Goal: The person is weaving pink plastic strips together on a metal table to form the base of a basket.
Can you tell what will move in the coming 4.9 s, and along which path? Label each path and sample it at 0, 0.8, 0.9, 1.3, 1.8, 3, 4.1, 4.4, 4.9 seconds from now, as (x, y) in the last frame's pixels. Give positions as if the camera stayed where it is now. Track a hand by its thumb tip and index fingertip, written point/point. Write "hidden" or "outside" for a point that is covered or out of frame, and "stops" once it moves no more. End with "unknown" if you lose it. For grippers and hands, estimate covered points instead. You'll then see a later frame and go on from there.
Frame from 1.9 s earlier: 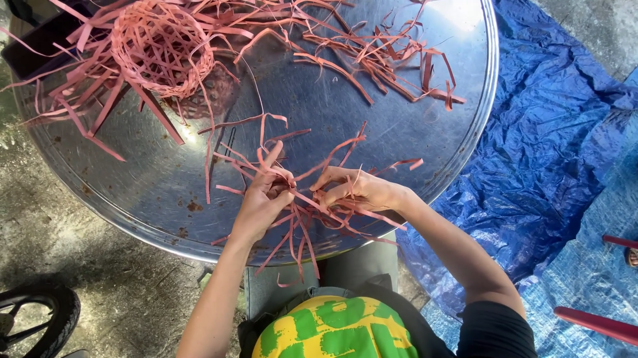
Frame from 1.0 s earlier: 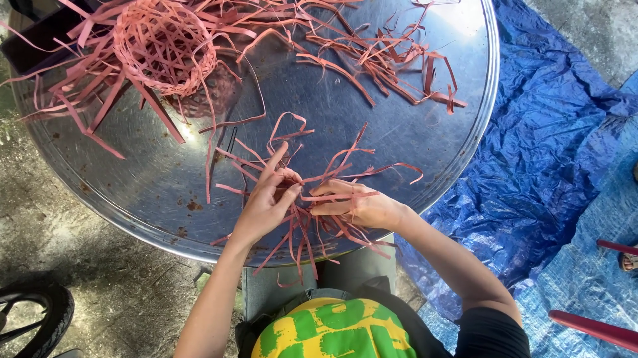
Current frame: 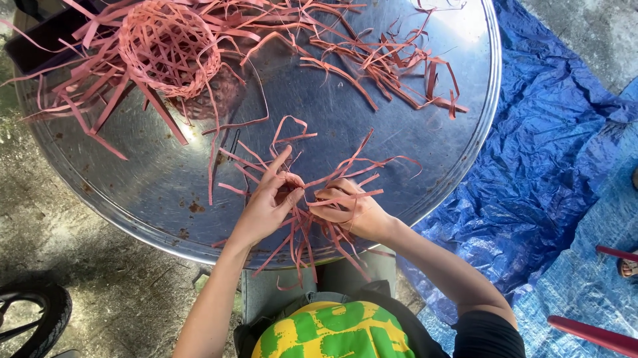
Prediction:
left hand: (302, 190)/(306, 186) (305, 180)/(303, 180) (307, 180)/(304, 180) (307, 182)/(306, 181) (308, 181)/(309, 177) (306, 178)/(309, 177) (313, 185)/(315, 178) (315, 184)/(312, 179) (320, 182)/(312, 177)
right hand: (319, 214)/(309, 210) (324, 201)/(309, 192) (321, 198)/(312, 190) (316, 189)/(322, 188) (315, 186)/(322, 181) (337, 182)/(339, 182) (317, 173)/(314, 170) (319, 174)/(317, 170) (322, 175)/(319, 171)

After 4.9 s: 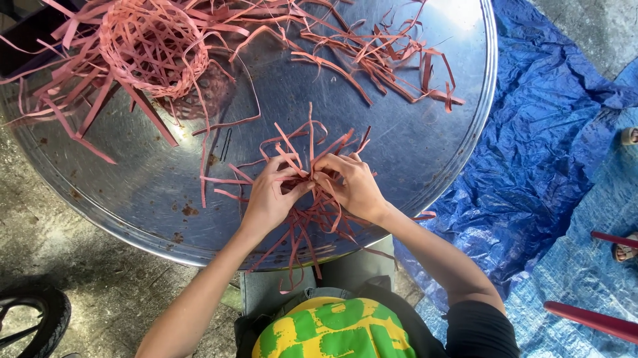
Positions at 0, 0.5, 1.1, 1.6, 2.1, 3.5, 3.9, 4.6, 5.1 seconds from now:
left hand: (316, 183)/(307, 177) (315, 180)/(309, 178) (315, 181)/(303, 181) (312, 182)/(301, 177) (309, 182)/(304, 178) (291, 177)/(292, 174) (262, 168)/(270, 157) (294, 170)/(303, 161) (295, 173)/(302, 166)
right hand: (318, 175)/(314, 172) (314, 177)/(313, 169) (318, 176)/(311, 179) (318, 188)/(312, 192) (310, 179)/(309, 178) (301, 184)/(300, 174) (299, 183)/(304, 180) (302, 186)/(308, 184) (304, 181)/(306, 181)

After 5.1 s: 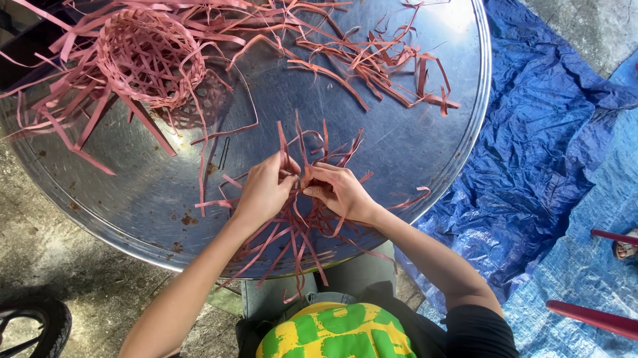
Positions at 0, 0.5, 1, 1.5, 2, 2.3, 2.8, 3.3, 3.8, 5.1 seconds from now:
left hand: (292, 180)/(299, 173) (299, 212)/(304, 207) (286, 185)/(273, 174) (286, 186)/(236, 141) (293, 185)/(248, 146) (291, 193)/(300, 180) (283, 177)/(277, 158) (294, 198)/(294, 198) (302, 192)/(297, 187) (310, 190)/(299, 181)
right hand: (301, 188)/(304, 187) (306, 185)/(305, 184) (302, 187)/(303, 181) (302, 185)/(309, 178) (305, 189)/(309, 188) (308, 190)/(311, 190) (305, 195)/(303, 197) (308, 195)/(305, 198) (308, 198)/(301, 202) (315, 193)/(305, 196)

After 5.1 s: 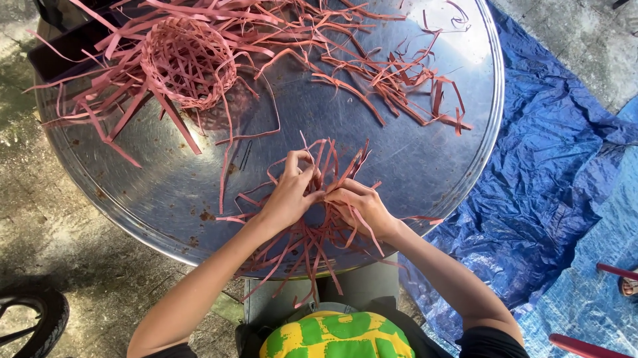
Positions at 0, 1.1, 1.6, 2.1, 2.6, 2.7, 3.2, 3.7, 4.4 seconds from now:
left hand: (326, 196)/(316, 187) (317, 196)/(319, 192) (311, 199)/(313, 203) (305, 194)/(318, 198) (323, 193)/(308, 177) (319, 190)/(306, 174) (320, 188)/(300, 150) (319, 194)/(312, 164) (319, 195)/(319, 197)
right hand: (333, 198)/(322, 201) (331, 196)/(321, 196) (328, 197)/(323, 195) (328, 193)/(321, 193) (327, 192)/(326, 169) (327, 193)/(336, 173) (331, 199)/(338, 184) (336, 194)/(333, 191) (332, 194)/(329, 193)

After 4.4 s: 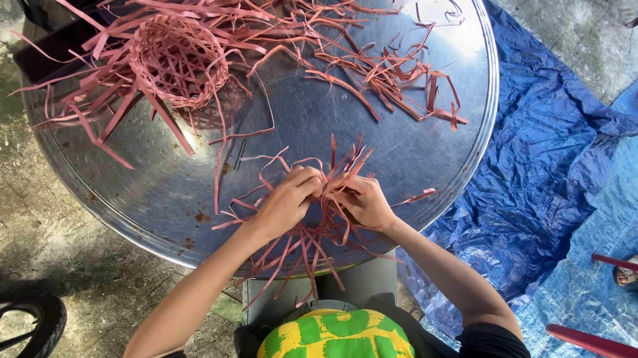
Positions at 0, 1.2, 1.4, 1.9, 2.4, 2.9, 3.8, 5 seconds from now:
left hand: (316, 193)/(317, 195) (323, 196)/(328, 190) (321, 201)/(324, 196) (320, 204)/(331, 204) (319, 181)/(322, 178) (311, 173)/(308, 176) (318, 185)/(326, 181) (333, 195)/(335, 194)
right hand: (330, 191)/(327, 190) (335, 195)/(330, 197) (336, 192)/(330, 190) (324, 194)/(327, 183) (322, 194)/(332, 183) (322, 193)/(329, 186) (330, 192)/(329, 191) (345, 211)/(343, 211)

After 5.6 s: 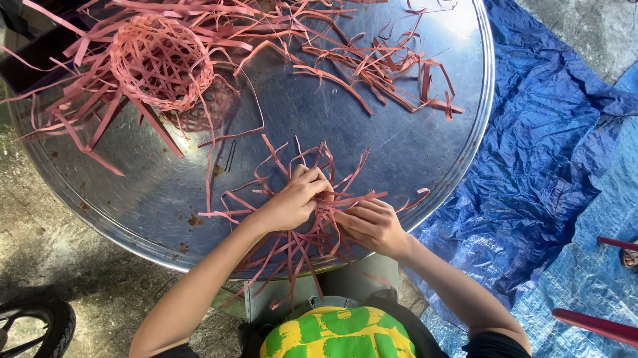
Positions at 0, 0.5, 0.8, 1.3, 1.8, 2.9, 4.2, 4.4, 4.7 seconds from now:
partly woven pink strip basket base: (307, 217) (305, 217) (303, 215) (303, 211) (303, 205) (305, 197) (303, 200) stops
left hand: (319, 202)/(328, 200) (318, 210)/(322, 214) (314, 205)/(329, 203) (308, 219)/(315, 201) (304, 215)/(316, 202) (301, 210)/(306, 179) (301, 163)/(295, 160) (299, 162)/(292, 151) (300, 194)/(299, 182)
right hand: (342, 218)/(331, 217) (328, 197)/(337, 198) (319, 192)/(332, 186) (323, 191)/(327, 188) (324, 188)/(326, 182) (333, 190)/(319, 182) (333, 189)/(307, 173) (331, 188)/(308, 172) (327, 187)/(316, 176)

